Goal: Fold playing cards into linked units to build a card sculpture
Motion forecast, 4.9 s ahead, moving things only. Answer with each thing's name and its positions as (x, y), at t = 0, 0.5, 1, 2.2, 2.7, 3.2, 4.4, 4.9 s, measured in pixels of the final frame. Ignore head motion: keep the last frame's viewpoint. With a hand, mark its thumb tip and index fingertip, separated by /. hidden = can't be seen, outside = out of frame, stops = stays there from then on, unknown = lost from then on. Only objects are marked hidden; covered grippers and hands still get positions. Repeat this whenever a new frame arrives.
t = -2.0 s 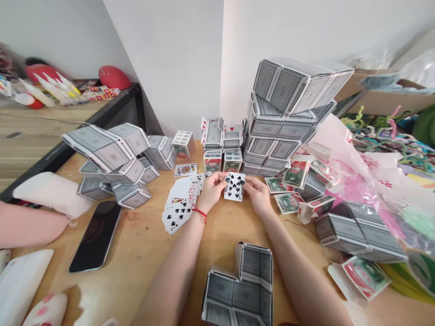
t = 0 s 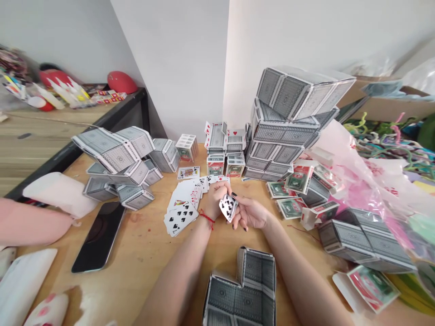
black-suit playing card: (228, 207) (228, 206) (230, 187) (229, 196) (229, 198) (230, 194) (236, 191) (235, 190)
left hand: (228, 192)/(229, 197) (230, 192)/(232, 196) (236, 187)/(235, 181) (233, 186)/(228, 196) (234, 186)/(231, 195) (234, 186)/(235, 184) (231, 184)/(230, 189) (233, 183)/(234, 186)
right hand: (233, 199)/(228, 214) (235, 199)/(233, 207) (238, 190)/(233, 195) (232, 194)/(230, 202) (233, 194)/(230, 203) (237, 189)/(233, 196) (243, 186)/(243, 204) (240, 187)/(237, 204)

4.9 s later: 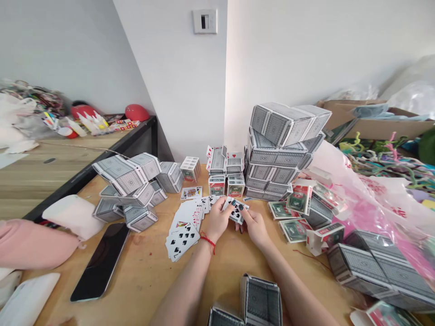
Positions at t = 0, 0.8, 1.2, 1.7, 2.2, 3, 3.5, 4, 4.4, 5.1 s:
black-suit playing card: (237, 211) (238, 213) (238, 215) (241, 215) (242, 216) (246, 218) (246, 218) (242, 220) (239, 222) (240, 226)
left hand: (234, 203)/(235, 206) (231, 206)/(234, 211) (233, 209)/(234, 213) (235, 211)/(236, 210) (236, 211)/(237, 209) (237, 209)/(240, 220) (238, 211)/(247, 217) (241, 217)/(241, 220) (235, 213)/(238, 215) (239, 214)/(239, 219)
right hand: (241, 207)/(239, 225) (242, 207)/(241, 222) (241, 209)/(241, 223) (246, 209)/(246, 222) (246, 208)/(246, 222) (253, 211)/(253, 225) (253, 212)/(252, 227) (251, 216)/(249, 206) (246, 217)/(244, 220) (244, 218)/(242, 219)

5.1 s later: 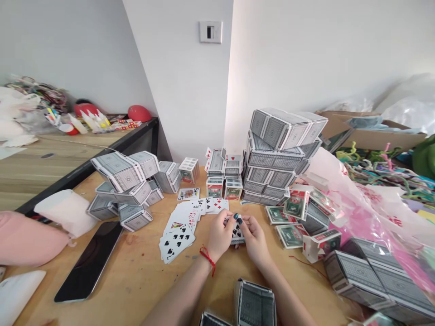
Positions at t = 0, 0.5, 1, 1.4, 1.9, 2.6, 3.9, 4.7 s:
right hand: (240, 221)/(238, 222) (246, 219)/(247, 221) (245, 222)/(246, 222) (245, 222)/(244, 224) (244, 223)/(243, 225) (242, 221)/(239, 221) (240, 221)/(241, 228) (238, 222)/(239, 234)

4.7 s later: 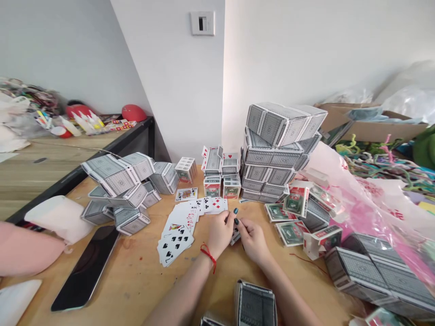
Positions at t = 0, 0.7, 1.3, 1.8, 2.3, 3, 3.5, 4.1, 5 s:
black-suit playing card: (236, 231) (235, 225) (234, 226) (238, 215) (243, 226) (242, 229) (245, 218) (242, 217) (243, 220)
left hand: (235, 213)/(231, 227) (234, 211)/(235, 220) (231, 209)/(236, 217) (233, 210)/(230, 221) (241, 214)/(235, 229) (241, 213)/(234, 227) (242, 216)/(239, 225) (239, 216)/(238, 207) (239, 223)/(248, 206)
right hand: (237, 222)/(238, 235) (237, 220)/(235, 229) (236, 221)/(235, 231) (241, 217)/(239, 222) (248, 213)/(246, 223) (244, 215)/(244, 227) (251, 212)/(248, 219) (247, 213)/(246, 208) (249, 218)/(245, 210)

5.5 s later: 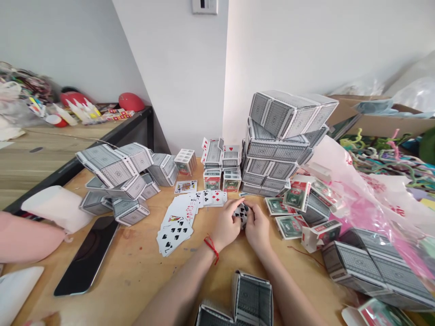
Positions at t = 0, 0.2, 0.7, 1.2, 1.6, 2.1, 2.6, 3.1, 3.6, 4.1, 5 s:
black-suit playing card: (241, 214) (242, 214) (240, 213) (239, 213) (240, 214) (245, 208) (255, 201) (250, 203) (244, 205) (241, 209) (239, 208)
second black-suit playing card: hidden hidden hidden hidden (231, 206) (224, 200) (234, 197) (238, 203) (237, 205) (238, 209) (237, 210)
left hand: (234, 218)/(247, 200) (234, 216)/(246, 200) (233, 205)/(240, 200) (233, 206)/(241, 200) (227, 202)/(229, 196) (218, 198)/(216, 193) (229, 203)/(227, 197) (243, 216)/(240, 216) (243, 215)/(237, 195) (242, 218)/(244, 197) (242, 218)/(244, 199)
right hand: (249, 210)/(244, 203) (250, 209)/(244, 207) (247, 204)/(242, 211) (243, 207)/(236, 206) (243, 206)/(233, 203) (254, 206)/(242, 202) (265, 201)/(258, 196) (258, 202)/(249, 198) (250, 204)/(247, 199) (246, 206)/(245, 201) (245, 206)/(243, 201)

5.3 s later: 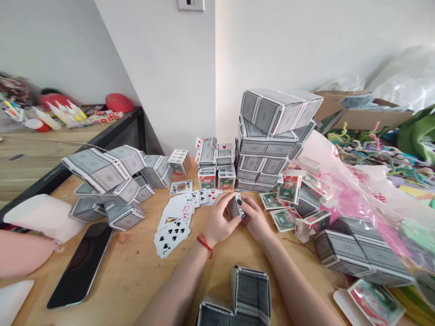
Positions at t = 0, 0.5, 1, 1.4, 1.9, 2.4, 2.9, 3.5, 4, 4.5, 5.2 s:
left hand: (238, 215)/(239, 195) (237, 216)/(239, 196) (234, 215)/(239, 194) (233, 213)/(241, 194) (237, 218)/(241, 193) (241, 211)/(241, 196) (242, 217)/(242, 200) (229, 203)/(232, 194) (237, 208)/(241, 196) (237, 205)/(236, 191) (238, 209)/(235, 190)
right hand: (241, 203)/(239, 197) (240, 204)/(241, 198) (238, 204)/(238, 197) (237, 206)/(237, 200) (236, 206)/(238, 197) (237, 206)/(235, 201) (237, 209)/(232, 206) (232, 212)/(240, 194) (236, 216)/(236, 198) (235, 210)/(247, 191) (238, 211)/(248, 189)

